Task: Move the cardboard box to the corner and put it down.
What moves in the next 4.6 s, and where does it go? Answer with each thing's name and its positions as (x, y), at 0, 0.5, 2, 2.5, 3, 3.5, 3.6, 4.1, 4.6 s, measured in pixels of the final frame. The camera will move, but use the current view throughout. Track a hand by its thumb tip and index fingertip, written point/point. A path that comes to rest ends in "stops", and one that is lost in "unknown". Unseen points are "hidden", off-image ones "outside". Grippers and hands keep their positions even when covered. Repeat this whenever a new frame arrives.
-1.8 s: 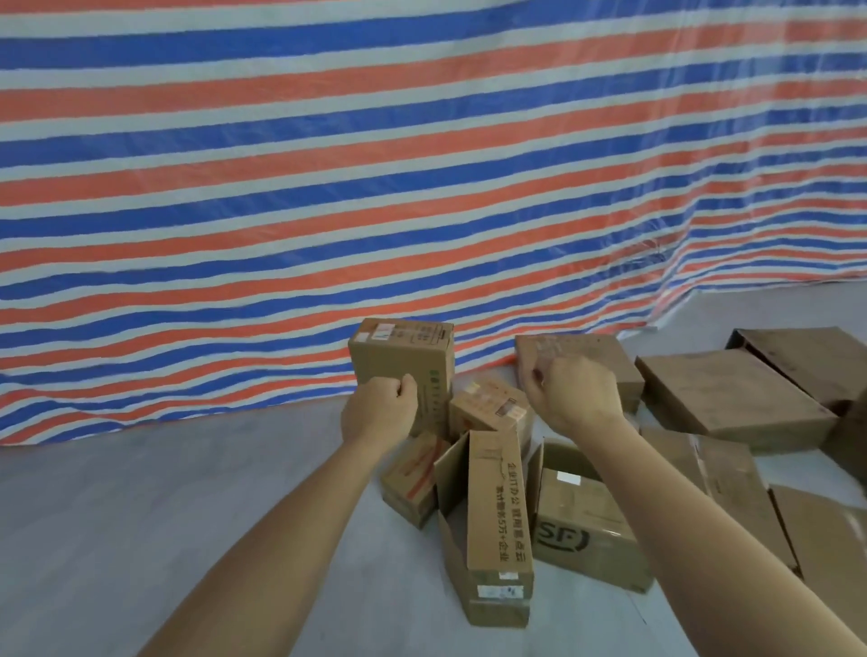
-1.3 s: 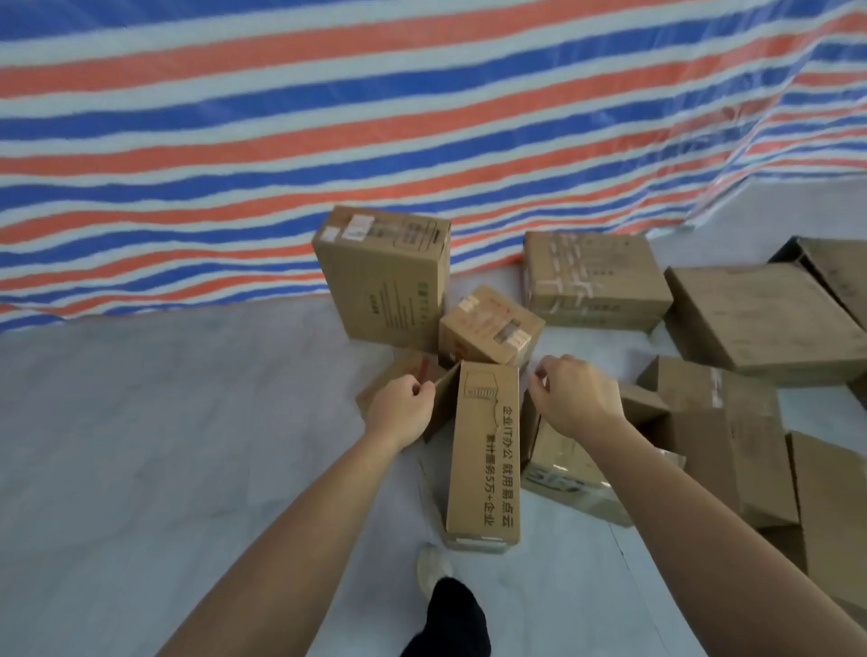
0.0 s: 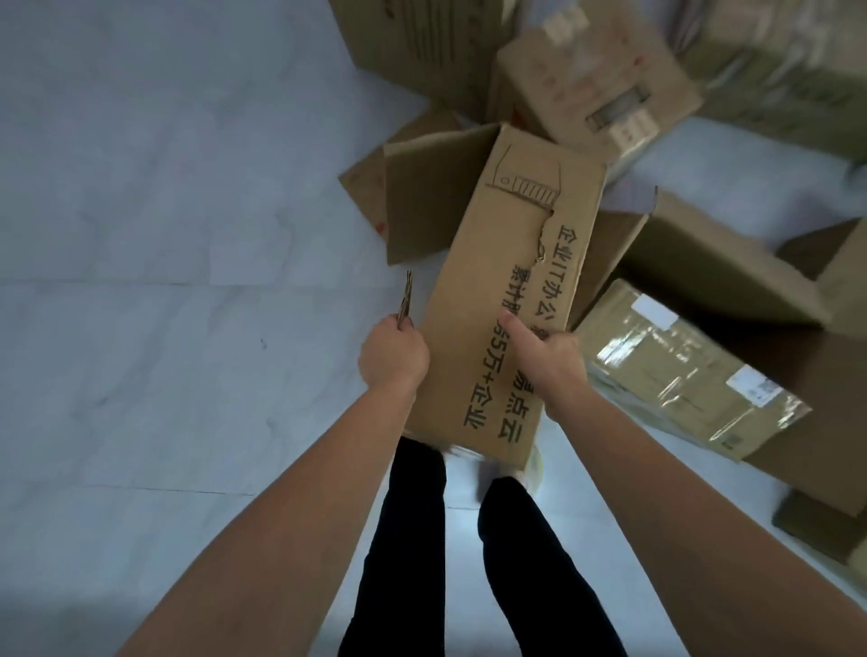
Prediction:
long narrow cardboard box with computer drawing: (499, 298) (195, 192) outside outside outside outside outside outside outside
left hand: (399, 317)/(409, 330) outside unknown
right hand: (496, 307)/(537, 333) outside/(97, 269) unknown

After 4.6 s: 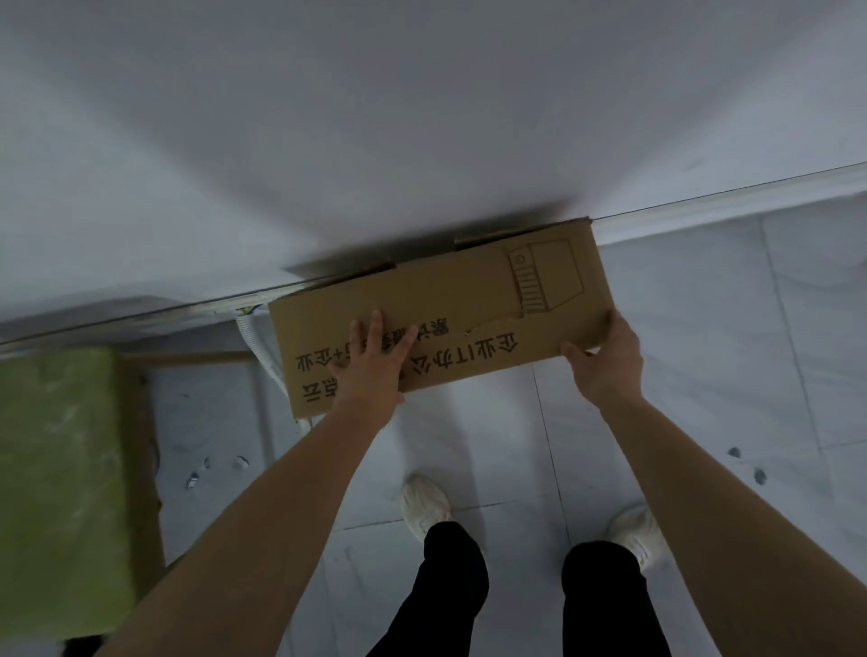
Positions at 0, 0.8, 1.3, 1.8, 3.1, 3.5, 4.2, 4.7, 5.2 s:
long narrow cardboard box with computer drawing: (444, 314) (474, 318) stops
left hand: (399, 394)/(409, 322) outside/(596, 88) unknown
right hand: (563, 342)/(611, 314) outside unknown

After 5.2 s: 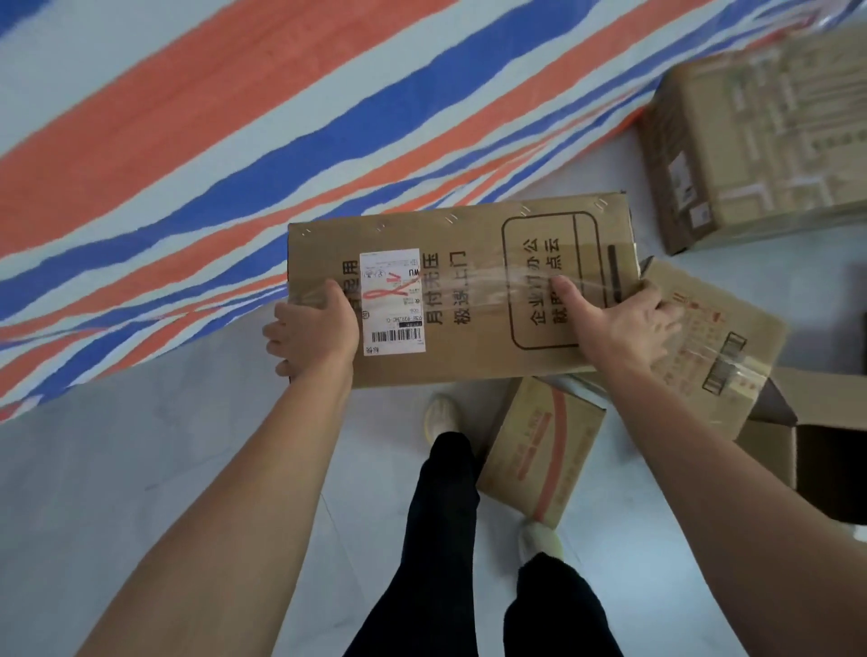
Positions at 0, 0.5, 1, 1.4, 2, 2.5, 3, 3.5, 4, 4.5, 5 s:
tall sealed cardboard box with white shipping label: (463, 289) (256, 411) outside outside outside outside outside outside outside outside outside
left hand: (323, 287)/(291, 315) outside unknown
right hand: (563, 277)/(650, 290) outside/(395, 481) unknown

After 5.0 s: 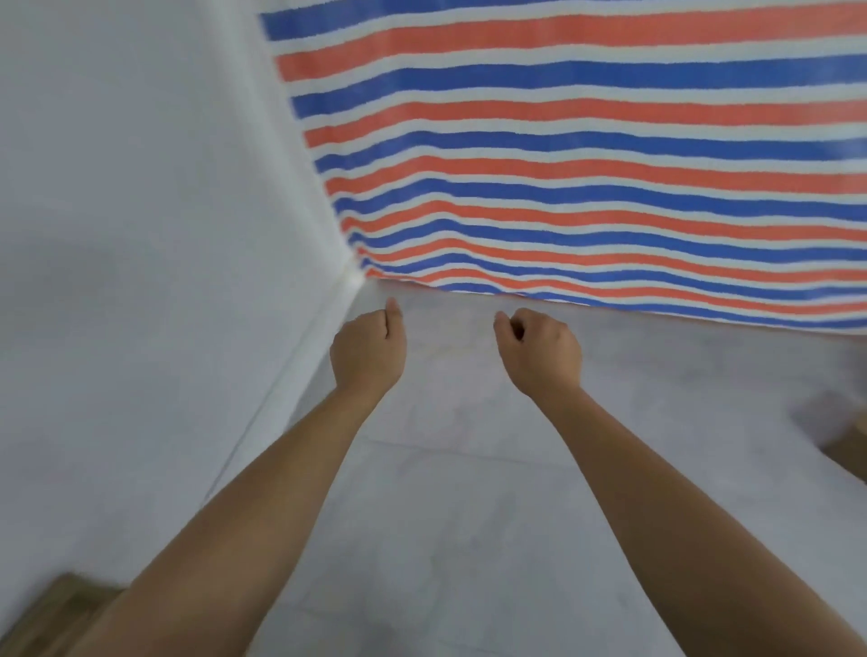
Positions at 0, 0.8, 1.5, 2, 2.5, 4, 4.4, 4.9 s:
small square cardboard box with red print and barcode: hidden outside outside outside outside outside outside (744, 283)
left hand: (391, 299)/(388, 347) outside outside outside outside outside outside (838, 266)/(820, 286)
right hand: (500, 313)/(508, 346) outside outside outside outside outside outside (814, 231)/(795, 225)

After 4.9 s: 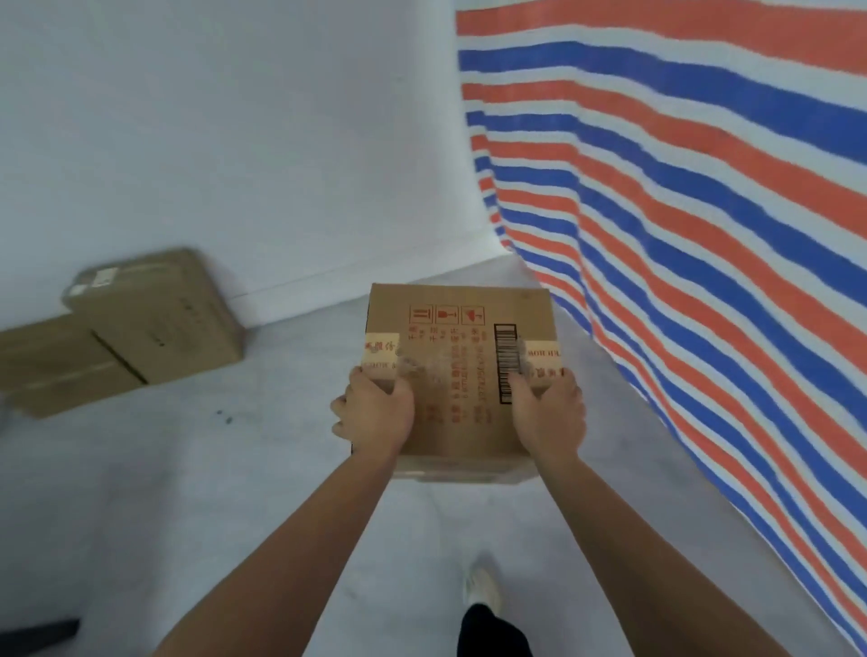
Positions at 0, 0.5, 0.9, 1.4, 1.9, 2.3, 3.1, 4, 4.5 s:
small square cardboard box with red print and barcode: (461, 379) (328, 291) (265, 241) (254, 230) (250, 253) (253, 287) (201, 210) hidden hidden
left hand: (398, 376)/(366, 374) (251, 278)/(248, 278) (194, 228)/(191, 229) (209, 219)/(204, 222) (215, 246)/(207, 250) (227, 284)/(213, 285) (203, 187)/(202, 193) (240, 153)/(245, 163) (225, 461)/(201, 433)
right hand: (514, 369)/(557, 369) (366, 255)/(379, 253) (293, 214)/(304, 212) (278, 208)/(288, 207) (268, 234)/(278, 233) (268, 275)/(275, 277) (237, 186)/(238, 195) (239, 201)/(220, 218) (118, 624)/(76, 613)

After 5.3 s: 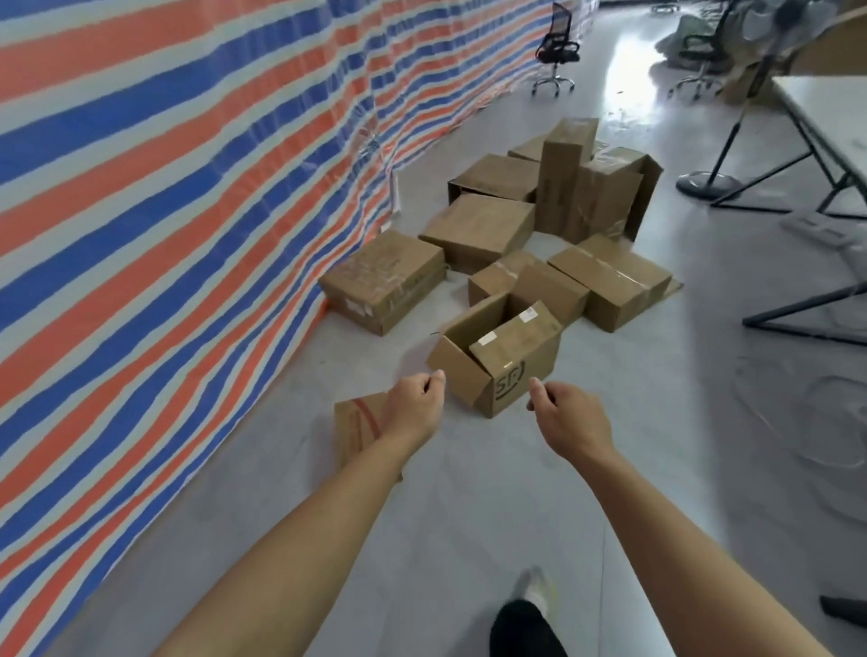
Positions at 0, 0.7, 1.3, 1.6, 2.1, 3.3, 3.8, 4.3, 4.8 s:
open SF cardboard box: (499, 352) (499, 352) (499, 352) (504, 347) (513, 348) (492, 328) (471, 312) (398, 352) outside
left hand: (438, 370)/(428, 406) (445, 267)/(444, 272) (457, 306)/(445, 316) (452, 317)/(431, 330) (454, 323)/(450, 322) (453, 341)/(458, 367) (410, 316)/(414, 330) (375, 397)/(390, 409) outside
right hand: (534, 375)/(533, 413) (499, 258)/(504, 268) (498, 312)/(495, 308) (508, 334)/(495, 326) (518, 334)/(510, 330) (498, 294)/(503, 294) (463, 249)/(467, 253) (406, 301)/(415, 299) (214, 641)/(223, 623)

